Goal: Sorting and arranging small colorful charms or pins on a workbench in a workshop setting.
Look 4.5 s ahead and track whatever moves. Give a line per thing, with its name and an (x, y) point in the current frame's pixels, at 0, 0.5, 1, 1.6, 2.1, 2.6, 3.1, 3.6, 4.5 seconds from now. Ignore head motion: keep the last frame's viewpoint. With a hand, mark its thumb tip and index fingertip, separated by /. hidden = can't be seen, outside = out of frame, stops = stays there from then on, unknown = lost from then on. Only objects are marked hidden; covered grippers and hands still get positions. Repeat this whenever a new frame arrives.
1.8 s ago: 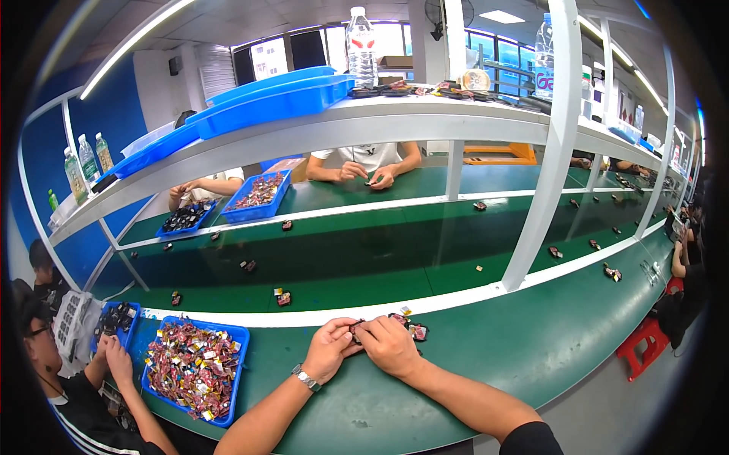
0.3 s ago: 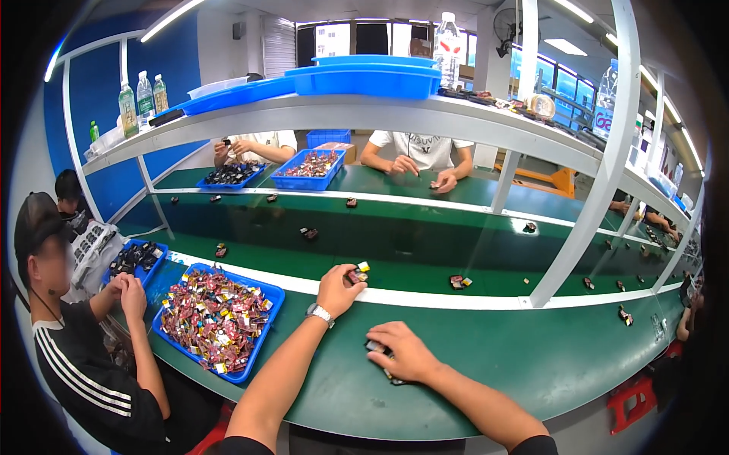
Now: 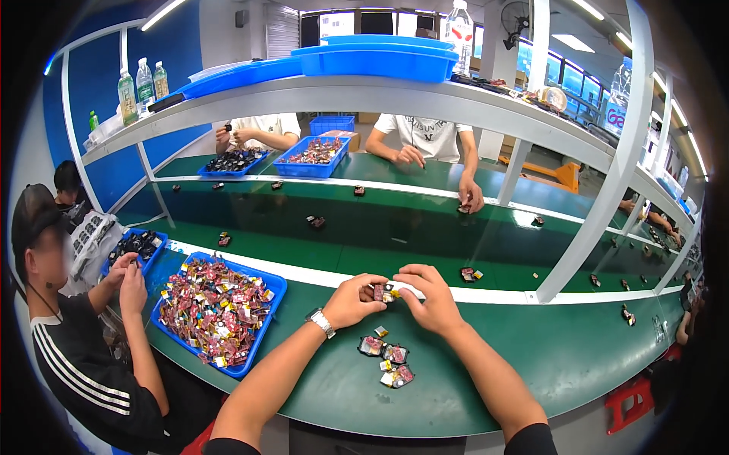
right hand: (403, 292)/(400, 280) (401, 306)/(397, 294) (396, 313)/(393, 304) (394, 312)/(393, 308) (390, 309)/(389, 304) (387, 309)/(385, 301) (385, 309)/(382, 302) (384, 311)/(380, 302) (388, 308)/(389, 300)

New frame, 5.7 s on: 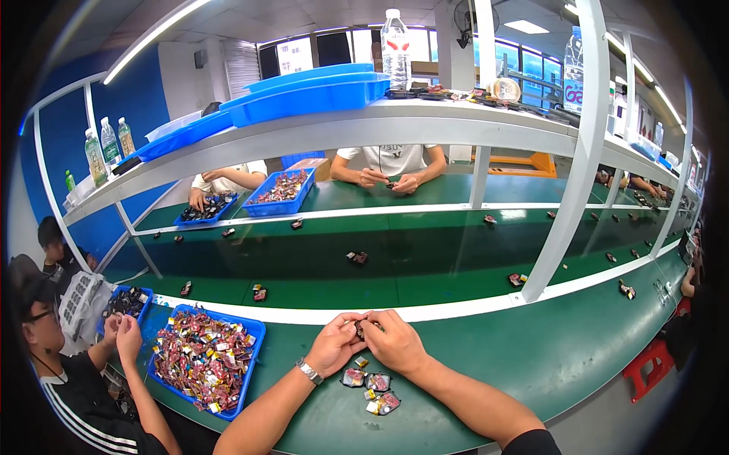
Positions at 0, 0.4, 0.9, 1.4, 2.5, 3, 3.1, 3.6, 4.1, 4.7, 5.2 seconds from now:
black casing with red circuit board and battery: (360, 330) (361, 330) (359, 328) (358, 329) (446, 277) stops
black casing with red circuit board and battery: (358, 257) (358, 257) (358, 257) (358, 257) (388, 257) (345, 352) (352, 349) (359, 338) (365, 338) (366, 341) (373, 338)
left hand: (354, 326)/(360, 318) (355, 327)/(360, 318) (354, 326)/(359, 317) (351, 326)/(357, 316) (362, 321)/(369, 315) (364, 329)/(379, 338) (365, 332)/(381, 334) (365, 334)/(374, 325) (369, 341)/(378, 327) unknown
right hand: (369, 332)/(367, 327) (370, 333)/(366, 324) (370, 332)/(367, 321) (360, 339)/(361, 324) (393, 263)/(409, 243) (383, 356)/(370, 313) (387, 352)/(373, 316) (383, 346)/(381, 338) stops

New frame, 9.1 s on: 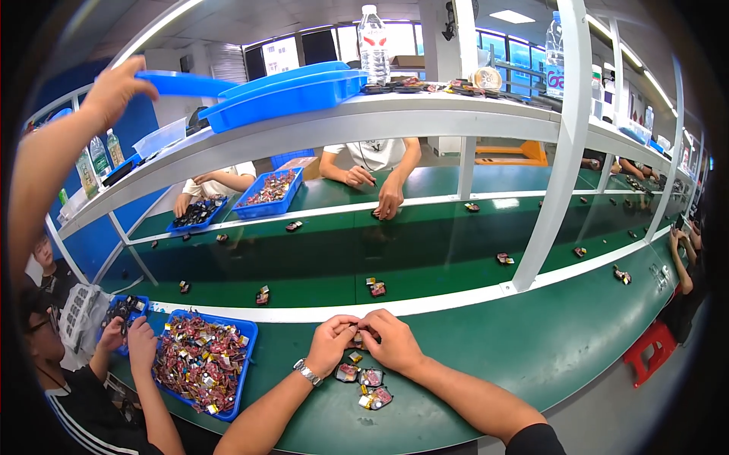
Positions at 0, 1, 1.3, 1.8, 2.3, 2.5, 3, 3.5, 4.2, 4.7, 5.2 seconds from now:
black casing with red circuit board and battery: (359, 334) (408, 291) (418, 284) (435, 272) stops
black casing with red circuit board and battery: (376, 288) (376, 288) (376, 288) (380, 306) (363, 338) (356, 334) (356, 339) (361, 337) stops
left hand: (355, 328)/(359, 321) (341, 321)/(345, 307) (336, 324)/(341, 315) (333, 320)/(338, 314) (356, 338)/(367, 325) (359, 340)/(366, 320) (363, 349)/(370, 331) (361, 346)/(369, 329) (361, 351)/(368, 329) (360, 347)/(368, 332) (356, 341)/(362, 329)
right hand: (365, 334)/(362, 322) (406, 293)/(411, 280) (406, 283)/(420, 265) (390, 310)/(400, 293) (382, 343)/(367, 329) (372, 342)/(367, 331) (376, 345)/(374, 335) (375, 343)/(374, 338) (372, 345)/(372, 340) (373, 350)/(371, 344) (367, 347)/(364, 341)

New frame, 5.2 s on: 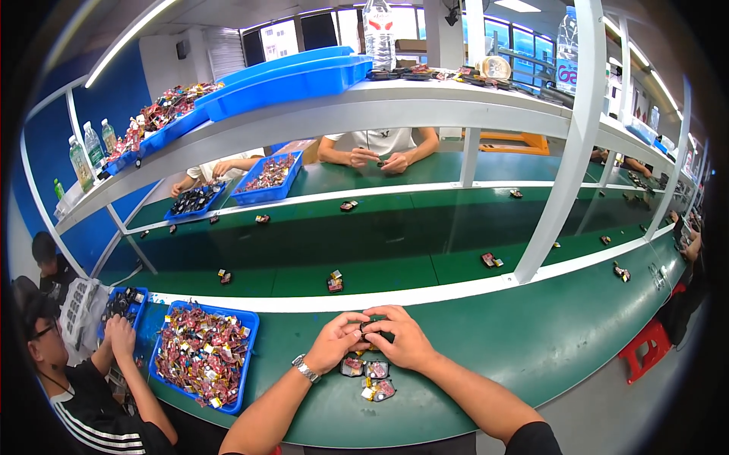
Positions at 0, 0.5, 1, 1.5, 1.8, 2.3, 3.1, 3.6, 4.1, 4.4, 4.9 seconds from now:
black casing with red circuit board and battery: (335, 282) (335, 282) (335, 282) (335, 282) (335, 282) (335, 282) (335, 282) (335, 282) (335, 282) (335, 282) (411, 277)
right hand: (371, 338)/(368, 331) (369, 336)/(365, 328) (370, 333)/(365, 326) (375, 329)/(371, 323) (372, 333)/(369, 324) (377, 337)/(376, 330) (373, 338)/(370, 332) (372, 337)/(368, 331) (371, 336)/(367, 328) (370, 338)/(364, 328) (413, 282)/(426, 265)

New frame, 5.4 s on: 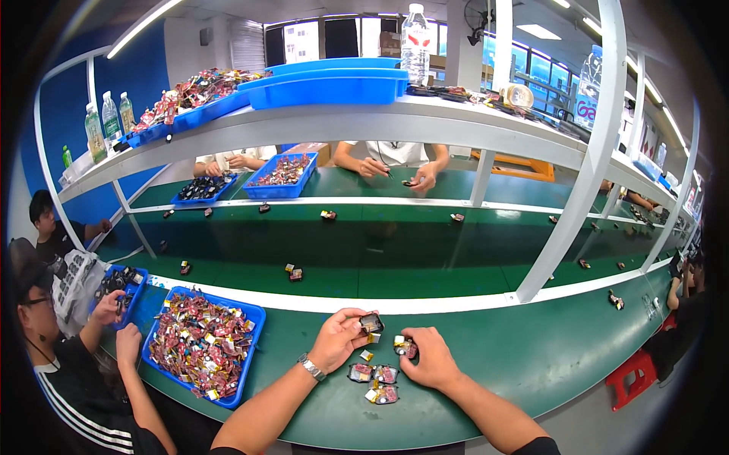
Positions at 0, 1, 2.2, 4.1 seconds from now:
right hand: (405, 357)/(406, 333) (381, 337)/(376, 328) (383, 336)/(378, 325) (379, 342)/(378, 334)

